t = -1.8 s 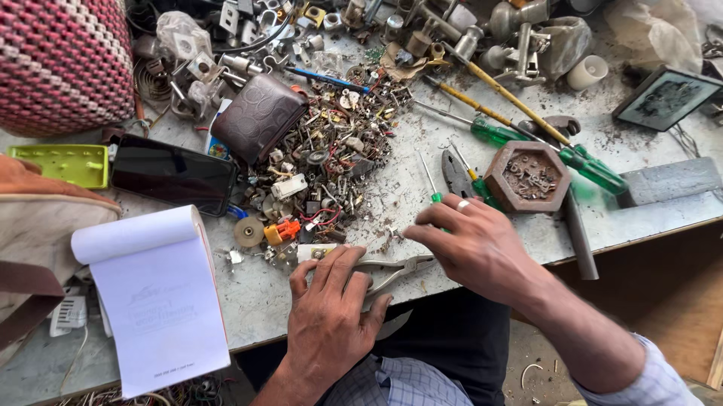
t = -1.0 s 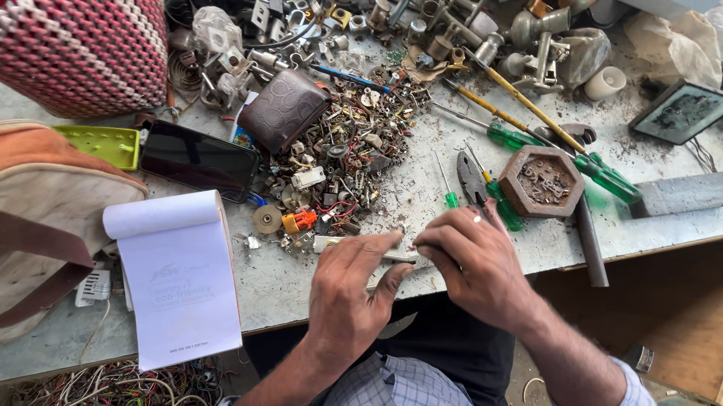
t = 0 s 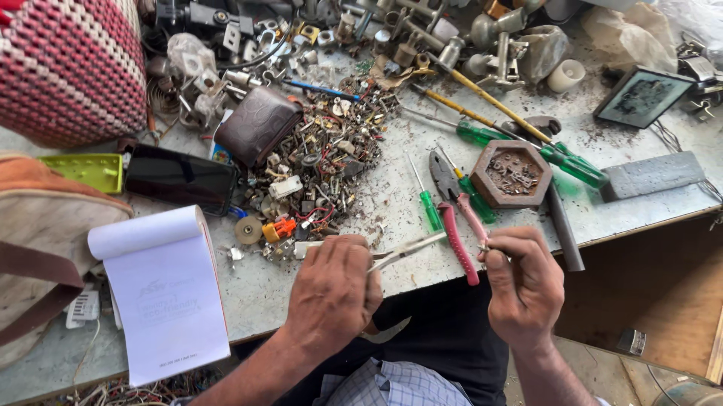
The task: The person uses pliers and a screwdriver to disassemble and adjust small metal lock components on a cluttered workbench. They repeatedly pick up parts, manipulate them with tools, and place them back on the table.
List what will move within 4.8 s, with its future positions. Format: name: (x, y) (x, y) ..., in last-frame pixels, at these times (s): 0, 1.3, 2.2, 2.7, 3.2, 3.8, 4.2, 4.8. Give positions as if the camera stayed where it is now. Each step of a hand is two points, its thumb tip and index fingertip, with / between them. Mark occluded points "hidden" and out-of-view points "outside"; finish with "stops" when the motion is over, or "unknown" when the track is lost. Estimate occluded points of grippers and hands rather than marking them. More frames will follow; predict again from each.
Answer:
metal needle-nose pliers: (398, 254) (409, 282) (372, 283) (373, 289) (353, 300) (345, 316) (348, 320) (345, 329)
pink-handled combination pliers: (453, 200) (453, 200) (453, 200) (467, 204) (451, 297) (423, 332) (421, 335) (426, 353)
small metal lock part: (483, 249) (430, 258) (378, 262) (382, 269) (366, 281) (367, 294) (371, 300) (375, 314)
left hand: (376, 269)/(363, 264) (398, 313)/(410, 308) (366, 304)/(387, 320) (408, 324)/(382, 329) (380, 323)/(356, 334) (370, 340)/(340, 344) (371, 345)/(347, 351) (358, 345)/(340, 349)
right hand: (491, 248)/(487, 241) (434, 258)/(441, 258) (463, 235)/(494, 218) (461, 252)/(490, 219) (452, 346)/(431, 302) (447, 378)/(420, 361) (448, 380)/(423, 347) outside/(431, 398)

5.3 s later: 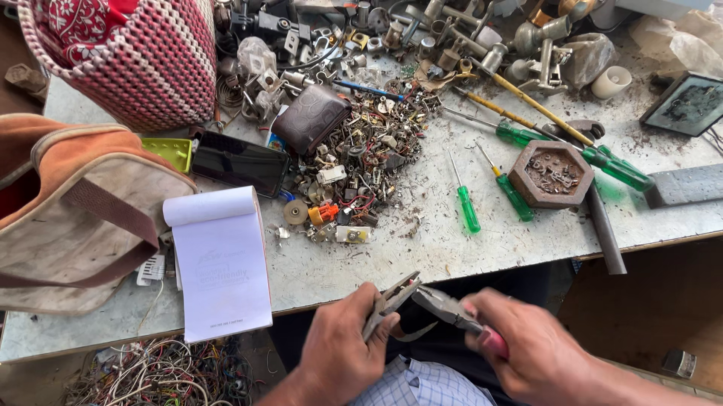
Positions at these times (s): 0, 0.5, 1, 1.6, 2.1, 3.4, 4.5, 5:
metal needle-nose pliers: (386, 303) (357, 293) (373, 301) (369, 302) (358, 320) (352, 315) stops
pink-handled combination pliers: (465, 321) (482, 272) (497, 210) (470, 207) stops
green screwdriver with yellow collar: (502, 178) (502, 178) (502, 178) (497, 173) (437, 289) (416, 299) stops
left hand: (396, 313)/(375, 317) (389, 300)/(369, 308) (395, 324)/(372, 328) (391, 327)/(369, 327) (382, 339)/(365, 341) (346, 323)/(361, 354) (348, 319)/(365, 350) (350, 319)/(367, 351)
right hand: (483, 335)/(466, 310) (485, 297)/(497, 235) (483, 240)/(509, 197) (492, 189)/(503, 168) (430, 293)/(430, 273) (417, 312)/(401, 292) (431, 319)/(400, 294) (434, 320)/(401, 295)

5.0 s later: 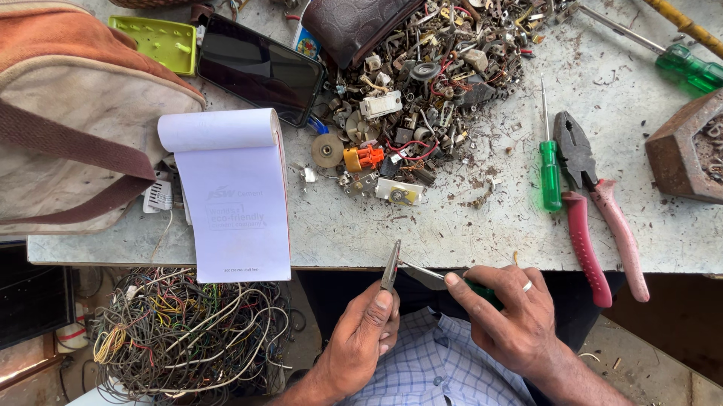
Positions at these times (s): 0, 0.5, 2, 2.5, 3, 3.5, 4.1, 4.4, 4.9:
metal needle-nose pliers: (389, 276) (392, 276) (394, 275) (395, 279) (399, 282) (401, 282) (401, 284) (402, 282) (397, 295)
green screwdriver with yellow collar: (465, 284) (473, 298) (461, 290) (465, 285) (466, 288) (470, 288) (469, 287) (446, 287) (432, 289)
small metal lock part: (400, 263) (403, 262) (404, 264) (407, 267) (412, 268) (413, 268) (415, 273) (414, 267) (415, 267)
left hand: (381, 289)/(395, 321) (383, 289)/(397, 319) (386, 290)/(394, 322) (389, 293)/(395, 326) (391, 297)/(399, 329) (393, 297)/(399, 328) (393, 298)/(399, 330) (392, 294)/(403, 326) (408, 316)/(412, 325)
right hand: (481, 303)/(449, 276) (484, 316)/(459, 287) (479, 309)/(463, 282) (463, 300)/(461, 276) (478, 314)/(454, 276) (478, 313)/(457, 276) (488, 314)/(469, 281) (428, 290)/(432, 265) (427, 295)/(425, 268)

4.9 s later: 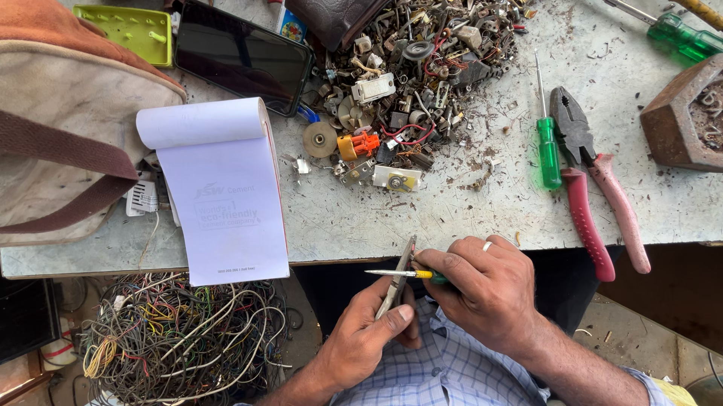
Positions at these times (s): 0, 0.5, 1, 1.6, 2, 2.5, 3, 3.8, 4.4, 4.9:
metal needle-nose pliers: (395, 284) (394, 284) (391, 284) (383, 273) stops
green screwdriver with yellow collar: (432, 275) (425, 284) (422, 288) (454, 269) (454, 272) (452, 273) (451, 277) (448, 273) (442, 280) (451, 292)
small metal lock part: (412, 255) (408, 261) (405, 264) (396, 254) stops
left hand: (408, 305)/(412, 313) (403, 304)/(418, 290) (405, 297)/(415, 307) (425, 303)/(390, 309) (423, 299)/(391, 310) (423, 296)/(393, 308) (423, 298)/(394, 307) (423, 298)/(396, 307) (419, 292)/(395, 305) (418, 294)/(398, 304)
right hand: (427, 282)/(423, 255) (421, 292)/(416, 262) (416, 291)/(414, 262) (461, 281)/(453, 260) (457, 283)/(451, 264) (456, 285)/(450, 264) (462, 298)/(449, 266) (471, 295)/(452, 266) (466, 307)/(428, 266) (472, 310)/(428, 275)

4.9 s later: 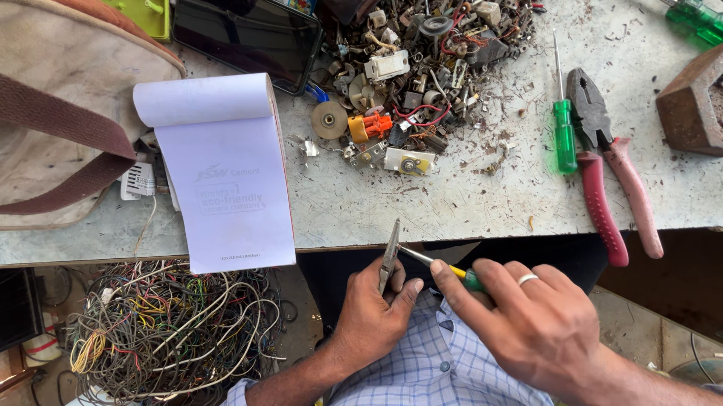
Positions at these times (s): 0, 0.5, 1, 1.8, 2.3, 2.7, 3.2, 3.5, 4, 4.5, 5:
metal needle-nose pliers: (389, 259) (391, 261) (397, 267) (387, 271) (394, 274) (394, 272) (386, 272) (391, 278) (376, 271) (396, 272) (401, 269)
pink-handled combination pliers: (600, 143) (600, 143) (598, 151) (472, 304) (471, 305) (468, 298) (464, 291) (467, 300) (569, 228) (629, 153) (632, 159)
green screwdriver with yellow collar: (464, 276) (535, 161) stops
left hand: (421, 282)/(401, 293) (426, 284)/(400, 294) (428, 287)/(405, 296) (413, 289)/(384, 298) (415, 293)/(390, 301) (409, 283)/(387, 295) (406, 281)/(384, 298) (409, 285)/(385, 298) (404, 285)/(387, 285) (417, 292)/(398, 298) (419, 289)/(403, 289)
right hand: (480, 296)/(437, 261) (544, 197)/(532, 153) (580, 194)/(632, 148) (468, 343)/(459, 333) (478, 342)/(477, 333) (476, 339)/(480, 315) (476, 302)/(480, 247) (478, 321)/(467, 275) (557, 256)/(610, 194) (593, 196)/(648, 130) (428, 270)/(432, 258)

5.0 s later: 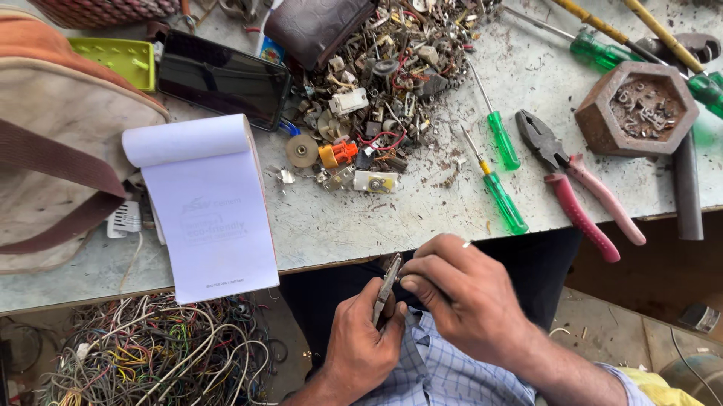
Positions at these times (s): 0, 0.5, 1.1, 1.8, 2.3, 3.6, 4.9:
metal needle-nose pliers: (385, 290) (393, 276) (392, 263) (396, 275) (395, 270) (419, 234) (456, 132)
left hand: (404, 307)/(388, 309) (410, 292)/(398, 269) (415, 282)/(395, 260) (415, 298)/(407, 280) (420, 294)/(411, 284) (445, 284)/(416, 277) (456, 198)/(446, 178)
right hand: (408, 284)/(411, 273) (409, 282)/(412, 270) (409, 271)/(412, 260) (413, 274)/(417, 266) (413, 270)/(415, 260) (491, 233)/(508, 230) (653, 189)/(664, 165)

